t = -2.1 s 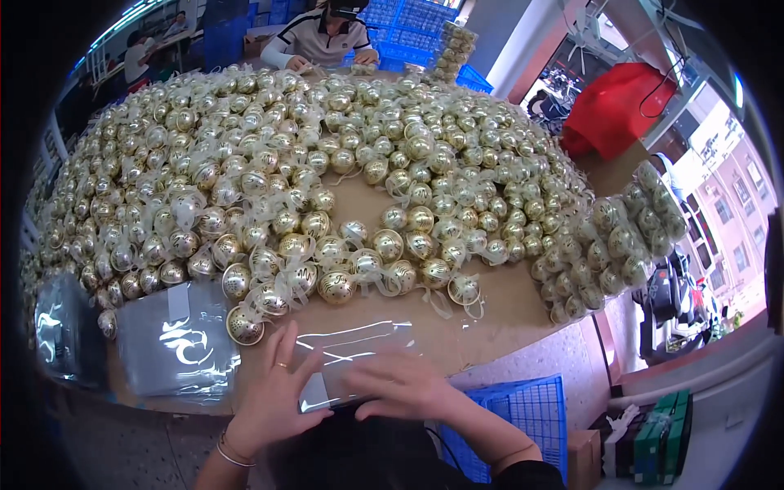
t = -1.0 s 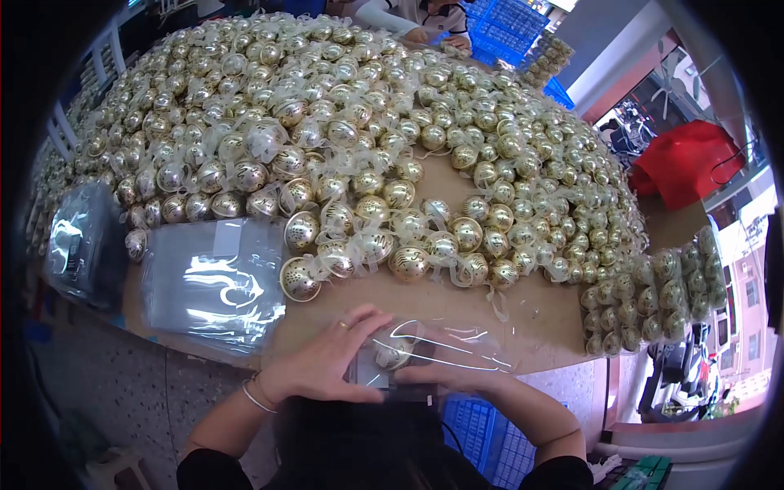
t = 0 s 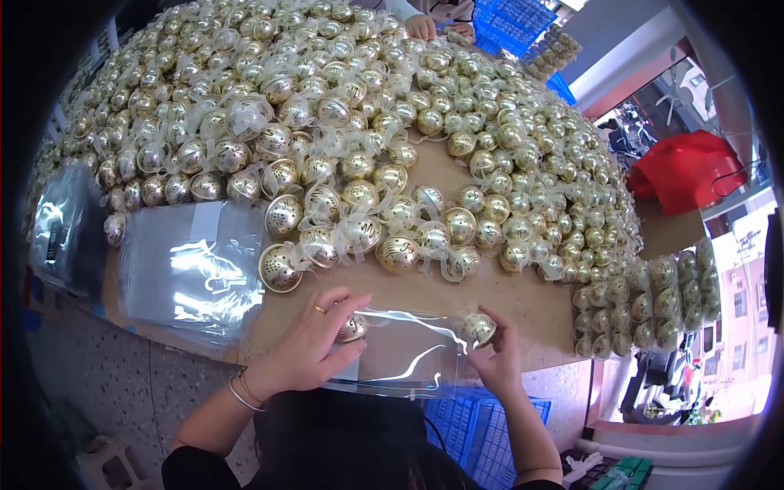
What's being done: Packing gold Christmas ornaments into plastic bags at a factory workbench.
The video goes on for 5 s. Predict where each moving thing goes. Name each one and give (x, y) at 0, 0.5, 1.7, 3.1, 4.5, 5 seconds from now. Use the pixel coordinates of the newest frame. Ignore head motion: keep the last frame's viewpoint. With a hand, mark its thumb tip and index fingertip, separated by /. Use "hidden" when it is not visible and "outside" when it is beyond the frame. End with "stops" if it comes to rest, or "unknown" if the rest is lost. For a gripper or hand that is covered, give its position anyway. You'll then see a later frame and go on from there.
clear plastic bag: (398, 353) (402, 354) hidden (389, 342) (404, 337) (404, 335)
gold ball ornament: (478, 328) (396, 369) hidden (335, 363) hidden hidden
gold ball ornament: hidden hidden (432, 101) (416, 339) (373, 309) (371, 313)
gold ball ornament: hidden hidden hidden (475, 270) (493, 315) (483, 327)
left hand: (357, 348)/(364, 299) (359, 346)/(365, 297) (363, 344)/(365, 275) (353, 345)/(364, 289) (355, 348)/(386, 316) (354, 348)/(384, 318)
right hand: (459, 352)/(485, 311) (403, 393)/(392, 342) (418, 102)/(430, 97) (419, 361)/(430, 316) (490, 335)/(505, 307) (471, 351)/(487, 306)

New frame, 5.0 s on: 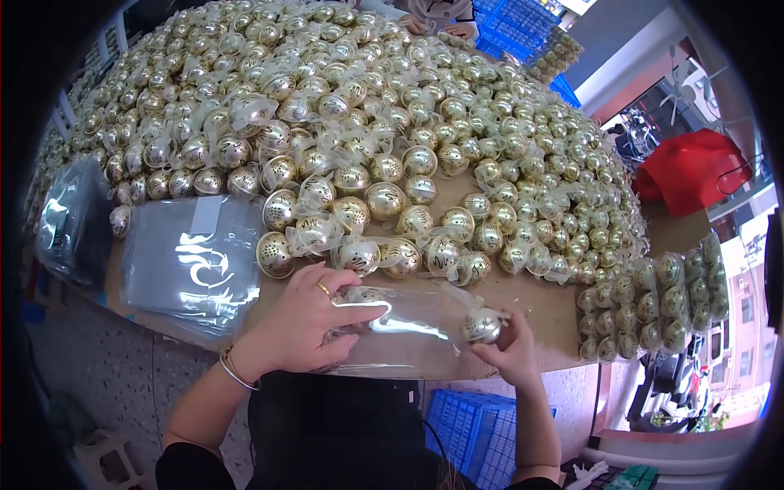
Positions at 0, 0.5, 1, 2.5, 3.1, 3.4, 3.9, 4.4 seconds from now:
clear plastic bag: (398, 331) (391, 336) (392, 336) (382, 335) (375, 327) (368, 327) (367, 329) (361, 322)
gold ball ornament: hidden hidden hidden hidden (322, 305) (309, 304) (312, 300) (308, 289)
gold ball ornament: (365, 307) (362, 308) (359, 306) (362, 308) hidden hidden hidden (355, 291)
gold ball ornament: (483, 326) (462, 323) (366, 350) (362, 353) hidden hidden hidden hidden
gold ball ornament: (442, 255) (442, 255) (442, 255) (409, 325) (411, 317) (400, 312) (404, 309) (411, 303)
gold ball ornament: (385, 200) (385, 200) (385, 200) (385, 200) (388, 197) (498, 275) (401, 358) (410, 340)
left hand: (347, 342)/(378, 312) (346, 340)/(378, 315) (373, 360)/(384, 307) (378, 376)/(398, 314) (405, 374)/(429, 325) (396, 377)/(422, 326) (394, 371)/(416, 324) (399, 367)/(419, 320)
right hand: (469, 350)/(487, 305) (457, 348)/(473, 305) (383, 368)/(387, 334) (398, 347)/(422, 313) (396, 215)/(395, 176) (486, 302)/(510, 256) (416, 378)/(423, 353) (451, 366)/(454, 358)

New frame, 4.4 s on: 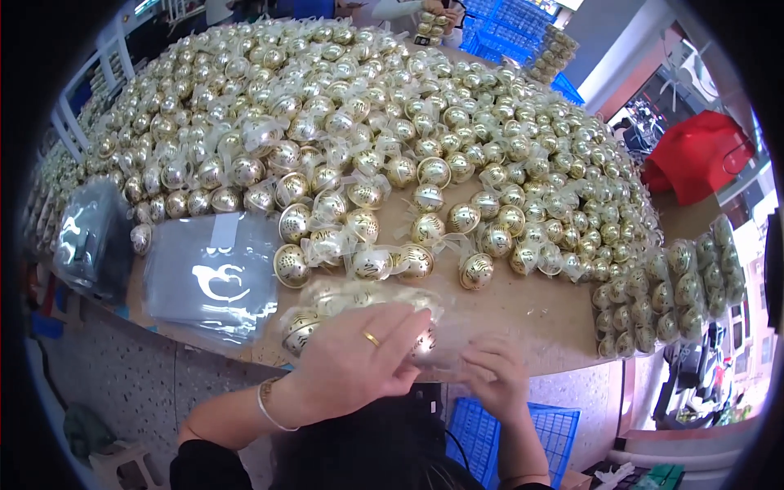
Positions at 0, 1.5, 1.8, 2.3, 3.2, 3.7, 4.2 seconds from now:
clear plastic bag: (374, 328) (378, 323) (383, 340) (382, 345) (386, 333) (376, 346) (382, 338)
gold ball ornament: (419, 306) (341, 321) (346, 345) hidden hidden (339, 337) hidden
gold ball ornament: (419, 342) (399, 338) (394, 347) (393, 350) (391, 350) (390, 350) hidden
left hand: (411, 370)/(426, 322) (341, 343)/(370, 313) (336, 341)/(333, 290) (364, 349)/(364, 321) (368, 329)/(367, 302) (362, 359)/(358, 335) (328, 294)/(333, 266)
right hand: (464, 368)/(466, 360) (434, 349)/(426, 325) (430, 344)/(436, 309) (394, 334)/(402, 329) (401, 341)/(401, 324) (378, 373)/(384, 350) (403, 376)/(425, 305)

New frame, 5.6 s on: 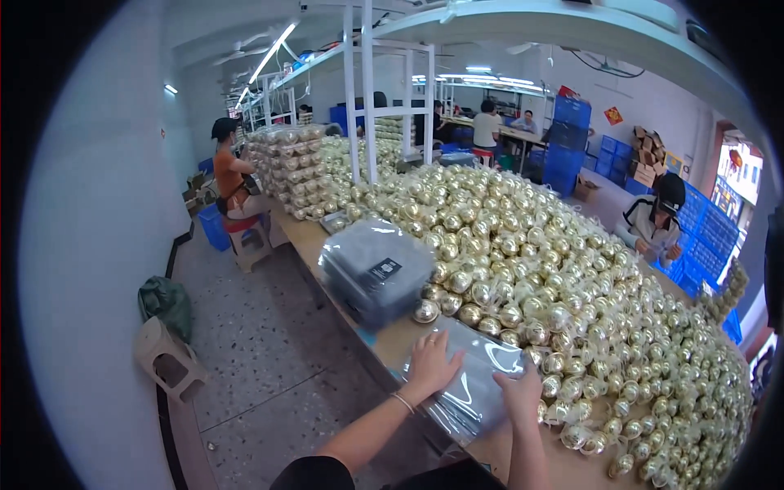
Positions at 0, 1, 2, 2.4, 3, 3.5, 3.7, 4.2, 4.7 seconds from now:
clear plastic bag: (472, 377) (548, 461) hidden hidden (615, 477) (585, 446) (577, 432) (584, 427) (603, 452)
left hand: (458, 350)/(442, 333) outside/(571, 470) outside/(580, 456) (618, 469)/(632, 460) (607, 461)/(622, 448) (576, 409)/(588, 397) (571, 402)/(579, 398) (587, 411)/(595, 403) (589, 443)/(609, 432)
right hand: (498, 373)/(511, 368) outside (595, 485)/(610, 480) (664, 472)/(672, 462) (623, 481)/(636, 469) (609, 445)/(625, 430) (591, 431)/(602, 428) (583, 441)/(592, 437) (605, 457)/(616, 445)

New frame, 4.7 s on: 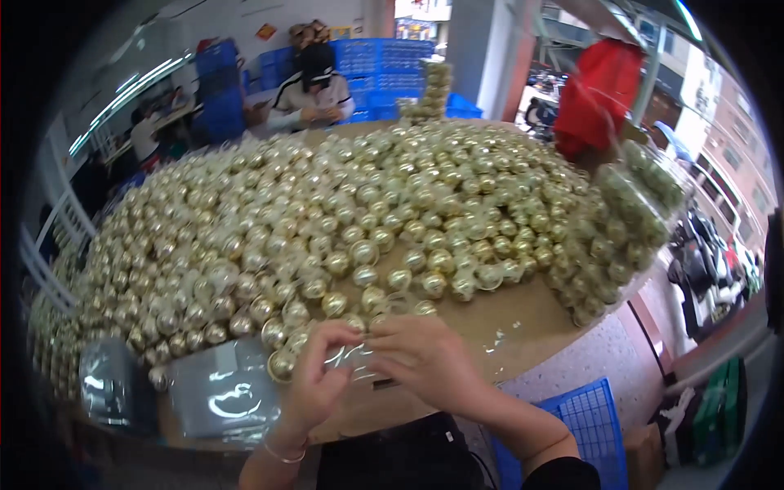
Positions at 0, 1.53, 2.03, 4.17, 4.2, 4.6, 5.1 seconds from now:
clear plastic bag: (361, 364) (380, 384) (403, 403) (399, 411) (397, 408) (407, 402) (397, 405)
gold ball ornament: hidden hidden (454, 297) (340, 402) (337, 402) (341, 402) (347, 404)
gold ball ornament: hidden hidden (423, 326) (445, 406) (439, 404) (356, 425) (345, 423)
left hand: (340, 368)/(347, 342) (361, 432)/(339, 376) (357, 454)/(347, 401) (348, 413)/(338, 376) (348, 413)/(339, 376) (363, 422)/(344, 375) (367, 420)/(345, 376)
right hand: (368, 368)/(366, 347) (392, 436)/(377, 419) (450, 312)/(452, 279) (444, 423)/(422, 390) (439, 422)/(414, 395) (367, 436)/(376, 423) (357, 262)/(369, 237)

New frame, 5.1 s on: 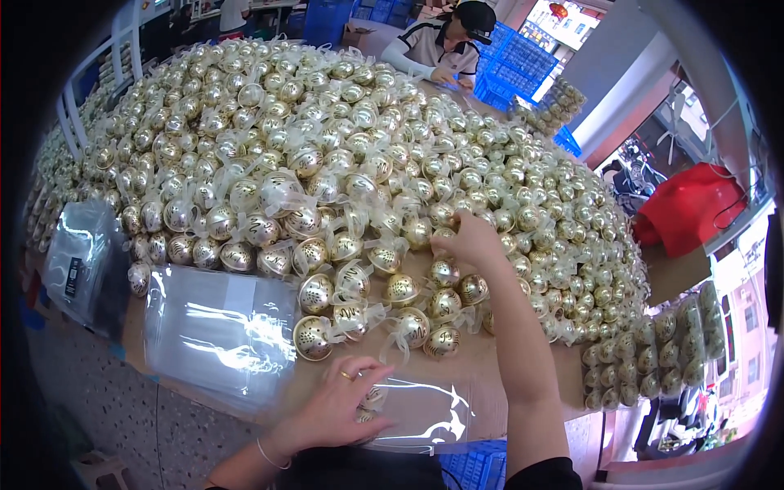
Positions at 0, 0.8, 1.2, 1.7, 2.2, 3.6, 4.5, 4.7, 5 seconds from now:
clear plastic bag: (416, 413) (422, 402) (422, 402) (422, 402) (422, 402) hidden (432, 395) (430, 391) (422, 398)
gold ball ornament: (372, 398) (372, 384) (372, 377) (372, 377) (372, 377) hidden (379, 384) (373, 373) (376, 375)
gold ball ornament: (443, 241) (366, 391) (234, 459) (247, 471) hidden hidden hidden hidden hidden
gold ball ornament: hidden hidden hidden hidden hidden hidden (498, 348) (499, 378) (463, 394)
left hand: (390, 426)/(386, 369) (388, 411)/(355, 357) (228, 478)/(243, 462) (243, 461)/(247, 464) (241, 459)/(246, 462) (270, 369)/(276, 367) (400, 424)/(403, 388) (398, 418)/(401, 373) (401, 421)/(405, 375)
right hand: (441, 243)/(463, 222) (386, 357)/(381, 324) (473, 185)/(479, 189) (424, 251)/(423, 227) (474, 156)/(474, 151) (517, 222)/(502, 225) (503, 368)/(507, 334) (489, 394)/(501, 360) (463, 408)/(463, 383)

